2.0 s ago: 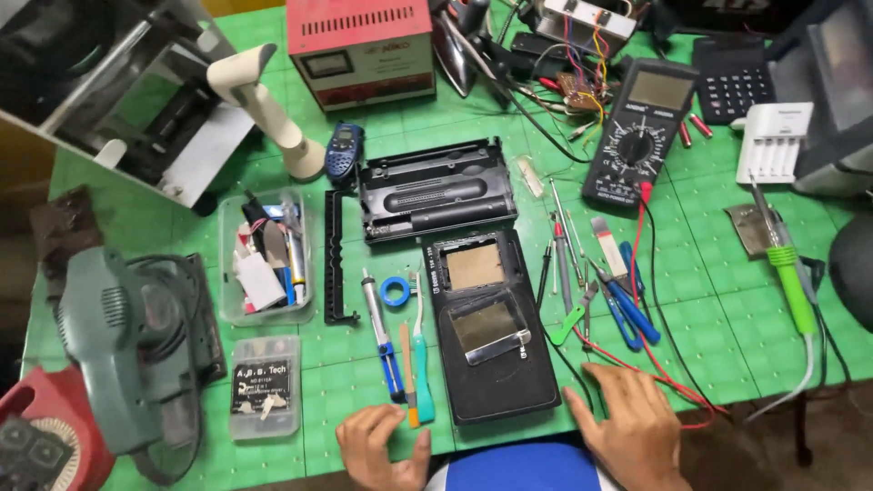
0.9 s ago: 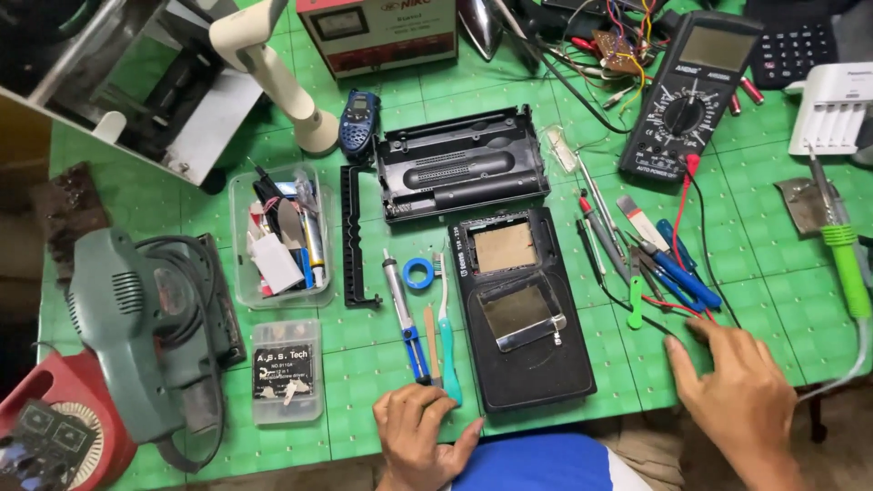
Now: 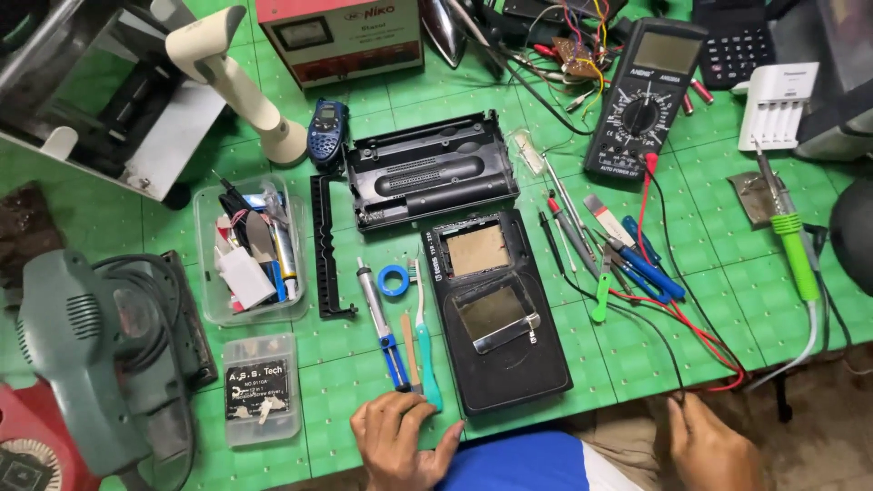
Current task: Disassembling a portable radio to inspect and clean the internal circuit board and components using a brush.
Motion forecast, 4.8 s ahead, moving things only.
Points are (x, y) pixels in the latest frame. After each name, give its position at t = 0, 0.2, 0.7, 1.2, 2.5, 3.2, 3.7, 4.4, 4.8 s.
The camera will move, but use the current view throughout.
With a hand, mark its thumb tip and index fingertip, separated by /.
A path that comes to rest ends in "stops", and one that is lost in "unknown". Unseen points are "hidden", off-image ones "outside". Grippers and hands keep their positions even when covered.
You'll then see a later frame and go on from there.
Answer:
left hand: (463, 423)/(433, 412) (462, 422)/(432, 412) (462, 420)/(432, 411) (449, 421)/(432, 415) (450, 423)/(439, 414) (503, 362)/(458, 323) (492, 351)/(451, 317) (488, 343)/(451, 314) (486, 338)/(451, 314)
right hand: (670, 405)/(679, 406) (706, 389)/(718, 401) (682, 415)/(725, 421) (614, 350)/(618, 367) (596, 340)/(602, 352) (564, 303)/(555, 298) (553, 297)/(543, 296) stops

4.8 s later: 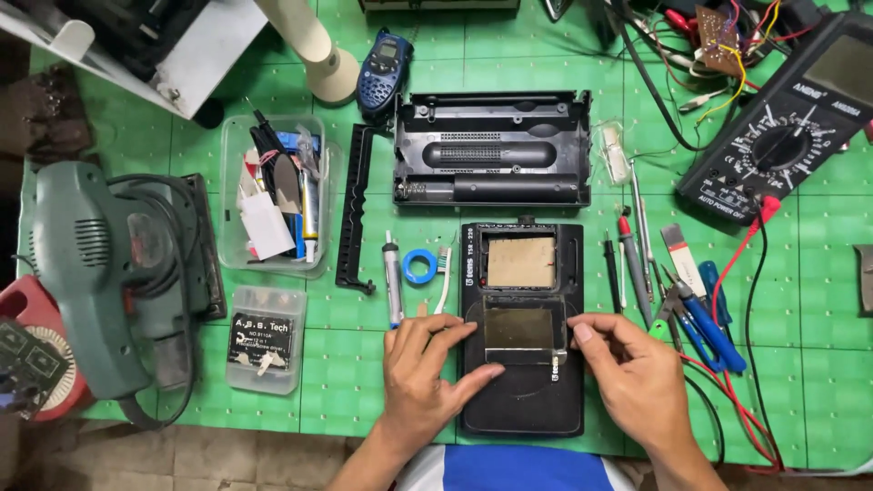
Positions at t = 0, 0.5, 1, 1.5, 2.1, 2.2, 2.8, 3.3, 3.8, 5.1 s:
clear plastic radio dial cover: (524, 333) (525, 331) (524, 336) (516, 358) (556, 340) (562, 327) (554, 284) (527, 259) (517, 256) (516, 254)
left hand: (501, 363)/(470, 327) (502, 361)/(474, 327) (501, 363)/(482, 333) (525, 357)/(491, 321) (405, 328)/(440, 343) (416, 324)/(427, 318) (417, 292)/(414, 305) (448, 265)/(442, 226) (462, 258)/(455, 213) (473, 270)/(459, 216)
right hand: (583, 329)/(573, 324) (587, 326)/(575, 318) (566, 339)/(569, 342) (557, 348)/(565, 312) (592, 337)/(600, 299) (600, 324)/(607, 282) (595, 280)/(603, 247) (570, 251)/(574, 219) (551, 246)/(556, 215) (550, 245)/(554, 216)

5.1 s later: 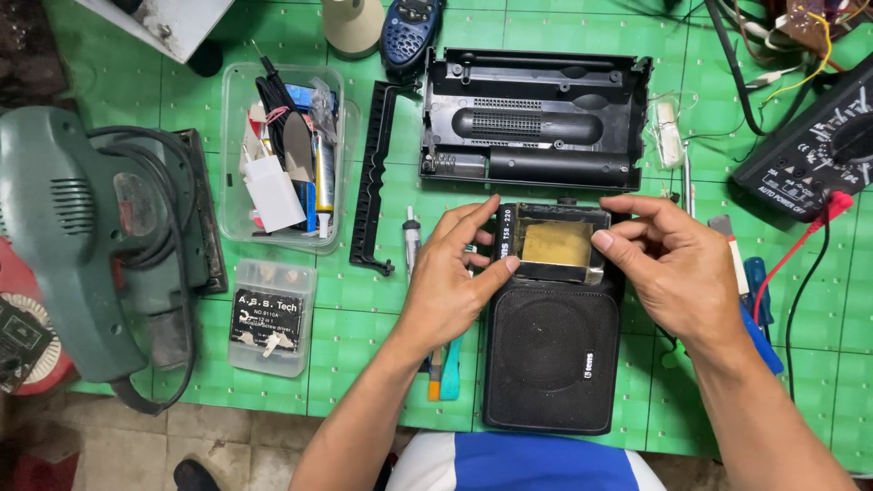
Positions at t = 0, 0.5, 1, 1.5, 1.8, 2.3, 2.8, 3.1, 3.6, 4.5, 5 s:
right hand: (599, 236)/(605, 204) (600, 236)/(606, 206) (601, 238)/(607, 206) (603, 241)/(610, 208) (603, 236)/(607, 205) (604, 230)/(602, 206) (626, 219)/(609, 203) (632, 221)/(609, 204) (607, 230)/(610, 207) stops

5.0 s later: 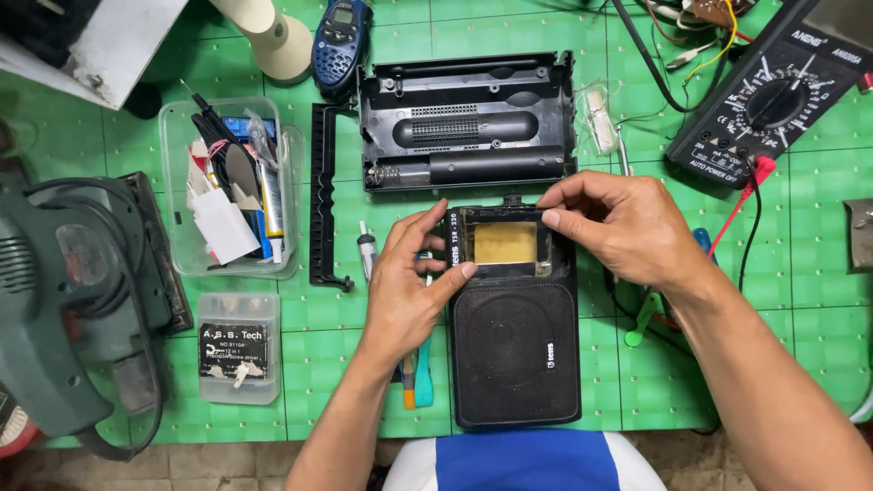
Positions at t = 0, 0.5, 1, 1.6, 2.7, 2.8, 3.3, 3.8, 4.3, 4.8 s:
left hand: (473, 268)/(443, 204) (474, 269)/(442, 204) (457, 254)/(445, 202) (470, 264)/(445, 202) stops
right hand: (550, 220)/(547, 209) (550, 221)/(545, 208) (548, 215)/(544, 210) (546, 214)/(544, 208) (542, 211)/(538, 204) (542, 212)/(539, 202) (548, 216)/(542, 198) (555, 209)/(543, 197) (592, 215)/(544, 204) (542, 228)/(506, 212)

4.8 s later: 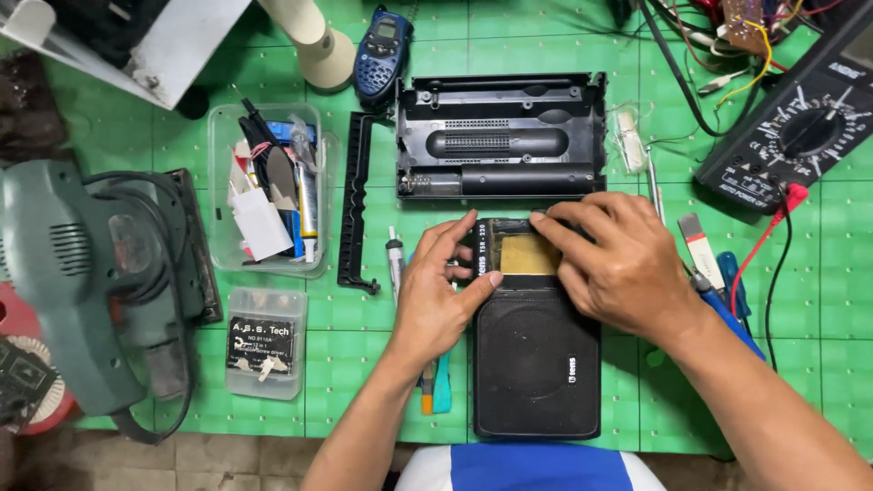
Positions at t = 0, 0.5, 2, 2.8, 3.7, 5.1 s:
left hand: (497, 278)/(471, 214) (496, 280)/(470, 215) (498, 278)/(472, 213) (498, 278)/(472, 212) (497, 270)/(473, 212) (502, 222)/(486, 216)
right hand: (572, 242)/(537, 224) (548, 244)/(512, 228) (539, 247)/(509, 234) (562, 247)/(543, 236) (543, 238)/(514, 227) (554, 219)/(570, 217)

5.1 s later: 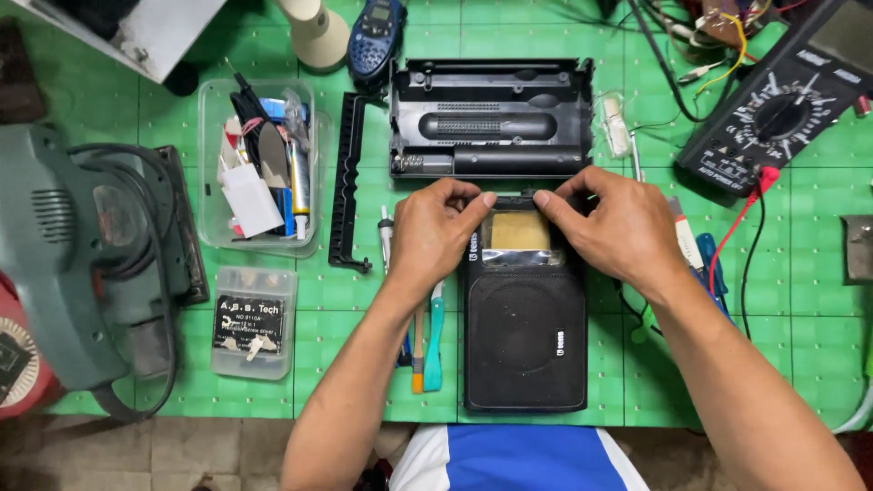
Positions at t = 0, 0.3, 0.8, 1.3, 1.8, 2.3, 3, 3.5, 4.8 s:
left hand: (493, 199)/(477, 196) (491, 202)/(478, 196) (484, 197)/(477, 194) (487, 214)/(477, 189) (487, 211)/(479, 190) (491, 200)/(485, 192) (498, 200)/(497, 192) (499, 200)/(497, 194) (490, 230)/(472, 196)
right hand: (544, 197)/(559, 196) (527, 197)/(559, 199) (508, 201)/(515, 194) (494, 258)/(504, 187) (505, 242)/(516, 181) (579, 191)/(574, 184) (541, 197)/(541, 191) (540, 198)/(544, 194) (560, 253)/(565, 171)

